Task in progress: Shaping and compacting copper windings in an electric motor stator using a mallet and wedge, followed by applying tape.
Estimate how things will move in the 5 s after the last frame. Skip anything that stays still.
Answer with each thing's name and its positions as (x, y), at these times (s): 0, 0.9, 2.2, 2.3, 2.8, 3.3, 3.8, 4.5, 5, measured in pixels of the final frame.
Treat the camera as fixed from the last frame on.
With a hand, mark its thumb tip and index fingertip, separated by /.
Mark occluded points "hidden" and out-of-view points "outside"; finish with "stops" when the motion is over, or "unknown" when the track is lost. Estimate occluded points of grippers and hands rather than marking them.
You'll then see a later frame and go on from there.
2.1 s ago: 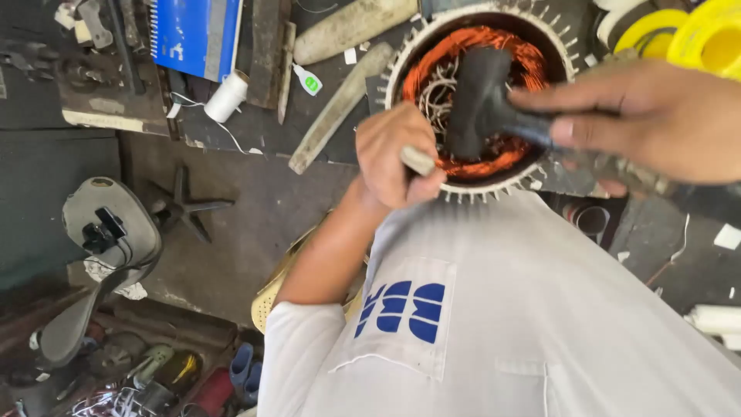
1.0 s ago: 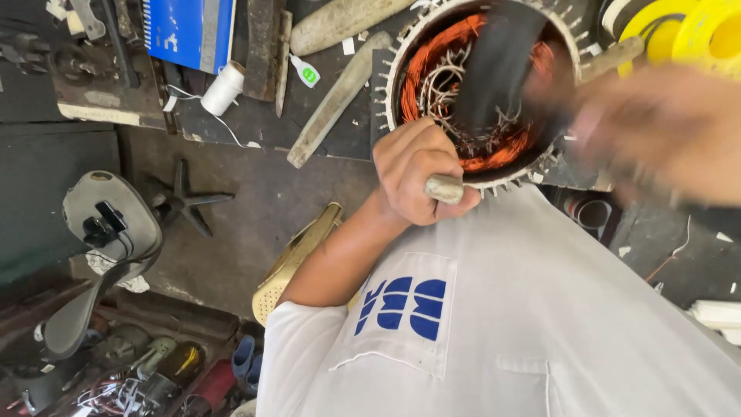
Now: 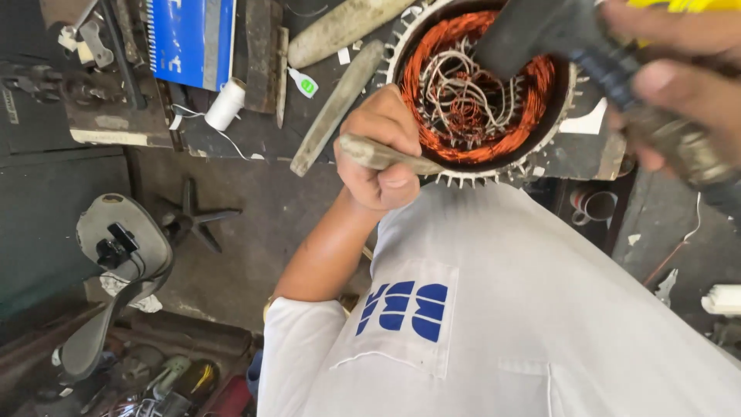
black mallet with taped handle: (619, 87) (550, 128) (653, 122) (660, 123) (621, 76) (552, 154) (647, 140) (563, 132) (570, 135)
pale wooden wedge stick: (388, 156) (457, 176) (410, 142) (425, 147) (433, 172) (434, 153) (440, 155) (435, 178) (421, 155)
finned motor stator with copper windings: (479, 83) (484, 78) (496, 91) (496, 90) (497, 83) (499, 80) (499, 105) (497, 106) (496, 112)
left hand: (398, 176)/(410, 144) (494, 180)/(464, 163) (435, 159)/(435, 138) (462, 161)/(451, 151) (462, 183)/(448, 156) (463, 166)/(445, 146) (472, 174)/(452, 161) (466, 190)/(446, 167) (444, 172)/(435, 153)
right hand: (638, 78)/(603, 6) (571, 135)/(518, 98) (682, 122)/(664, 41) (690, 119)/(671, 33) (623, 51)/outside (569, 166)/(519, 115) (674, 141)/(666, 68) (583, 141)/(547, 94) (581, 145)/(557, 90)

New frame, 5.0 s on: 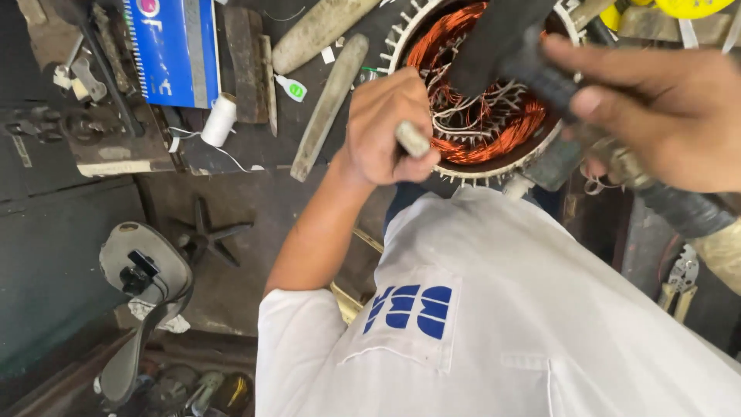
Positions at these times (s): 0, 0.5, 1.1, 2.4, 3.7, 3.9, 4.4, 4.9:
black mallet with taped handle: (567, 98) (595, 102) (569, 95) (535, 143) (652, 72) (547, 132) (556, 118) (521, 152)
pale wooden wedge stick: (413, 139) (451, 159) (429, 166) (428, 171) (442, 183) (441, 174) (418, 172) (402, 153)
finned motor stator with copper windings: (484, 83) (490, 86) (486, 89) (480, 100) (476, 102) (475, 102) (470, 109) (468, 109)
left hand: (438, 152)/(428, 136) (480, 170)/(451, 153) (454, 175)/(439, 154) (457, 177)/(436, 163) (476, 189)/(450, 176) (472, 181)/(446, 172) (447, 185)/(427, 168) (426, 169)/(413, 156)
right hand: (580, 107)/(548, 53) (610, 100)/(583, 34) (575, 92)/(545, 40) (553, 165)/(498, 115) (643, 7)/(619, 58) (568, 140)/(509, 105) (568, 119)/(524, 68) (527, 157)/(492, 113)

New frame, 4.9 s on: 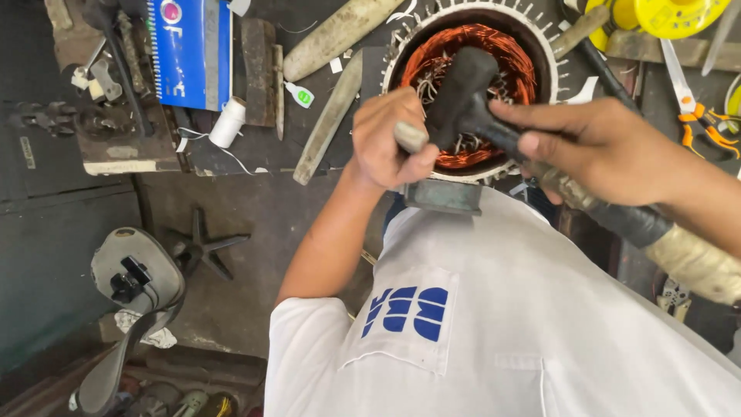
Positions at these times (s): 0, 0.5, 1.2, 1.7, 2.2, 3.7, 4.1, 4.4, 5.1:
black mallet with taped handle: (521, 145) (607, 121) (543, 137) (591, 99) (576, 101) (576, 101) (560, 92) (513, 138) (619, 93)
pale wooden wedge stick: (410, 137) (427, 162) (435, 168) (400, 177) (464, 174) (397, 159) (409, 165) (413, 174) (375, 156)
finned motor stator with copper windings: (472, 95) (468, 97) (466, 100) (461, 95) (465, 93) (446, 101) (445, 96) (452, 95) (448, 87)
left hand: (433, 149)/(419, 143) (460, 173)/(437, 167) (465, 165)/(431, 169) (444, 178)/(422, 167) (495, 176)/(456, 174) (432, 172)/(416, 161) (435, 167)/(412, 164) (436, 173)/(414, 163) (405, 161)/(399, 150)
right hand: (527, 149)/(494, 109) (620, 111)/(599, 53) (553, 130)/(517, 90) (594, 87)/(577, 22) (580, 88)/(546, 35) (587, 87)/(554, 30) (567, 79)/(538, 23) (520, 142)/(477, 106) (627, 65)/(609, 1)

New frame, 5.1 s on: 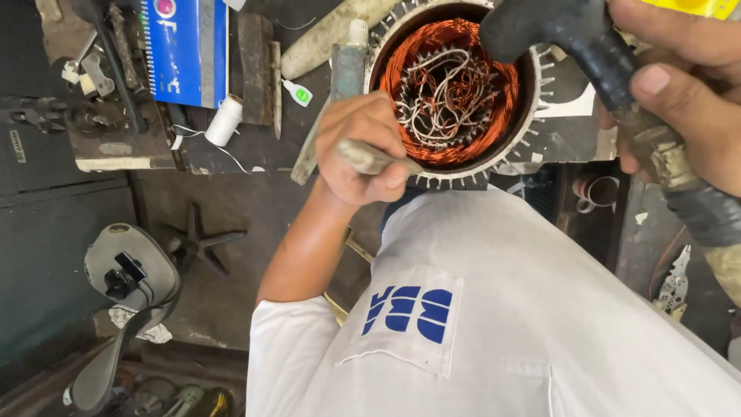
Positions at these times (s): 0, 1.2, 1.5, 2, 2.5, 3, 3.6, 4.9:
black mallet with taped handle: (625, 98) (531, 122) (530, 134) (679, 149) (647, 111) (542, 62) (495, 123) (576, 114)
pale wooden wedge stick: (376, 160) (401, 158) (396, 149) (364, 151) (411, 166) (405, 173) (395, 134) hidden
left hand: (406, 166)/(400, 154) (433, 157)/(414, 151) (428, 154)/(412, 148) (387, 163)/(388, 141) (450, 162)/(422, 159) (436, 163)/(412, 158) (422, 138)/(396, 134) (396, 64)/(398, 26)
right hand: (635, 71)/(618, 3) (528, 114)/(485, 88) (519, 123)/(481, 95) (643, 89)/(627, 15) (608, 102)/(577, 35) (536, 104)/(495, 56) (541, 136)/(491, 84) (554, 125)/(556, 107)

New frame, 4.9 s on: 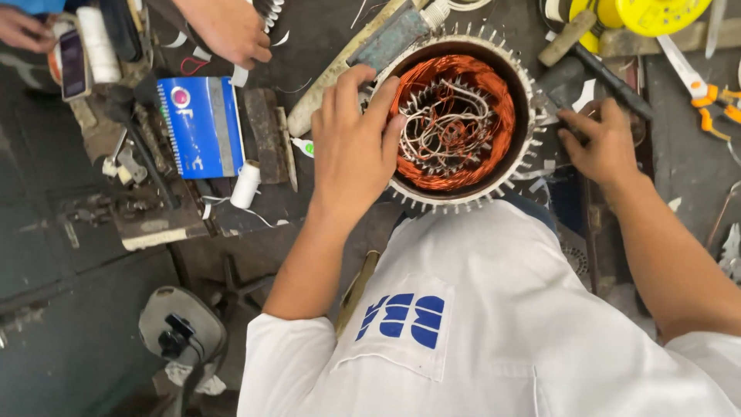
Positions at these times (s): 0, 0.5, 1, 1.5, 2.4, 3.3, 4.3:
finned motor stator with copper windings: (457, 122) (466, 108) (459, 100) (454, 105) (456, 111) (445, 121) (445, 121)
left hand: (397, 117)/(393, 85) (405, 100)/(415, 62) (358, 105)/(345, 74) (348, 85)/(364, 57) (371, 67)/(370, 26) (326, 122)/(337, 89) (384, 274)/(376, 253)
right hand: (563, 128)/(561, 112) (566, 128)/(563, 107) (563, 126)/(562, 107) (554, 120)/(583, 97) (565, 129)/(552, 109) (534, 190)/(573, 112) (457, 260)/(447, 255)

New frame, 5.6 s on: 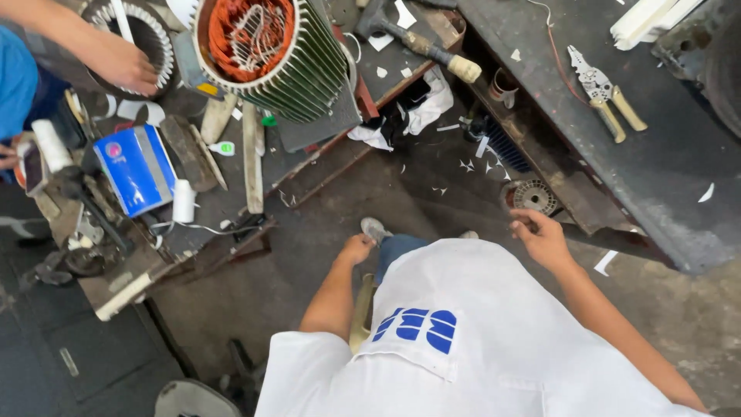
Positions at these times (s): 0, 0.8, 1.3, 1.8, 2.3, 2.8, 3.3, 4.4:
left hand: (375, 240)/(370, 240) (470, 151)/(477, 136) (533, 172)/(551, 168) (648, 267)/(643, 273) outside outside outside outside
right hand: (516, 223)/(511, 212) (495, 166)/(490, 147) (581, 160)/(571, 156) (707, 249)/(703, 225) outside outside outside outside

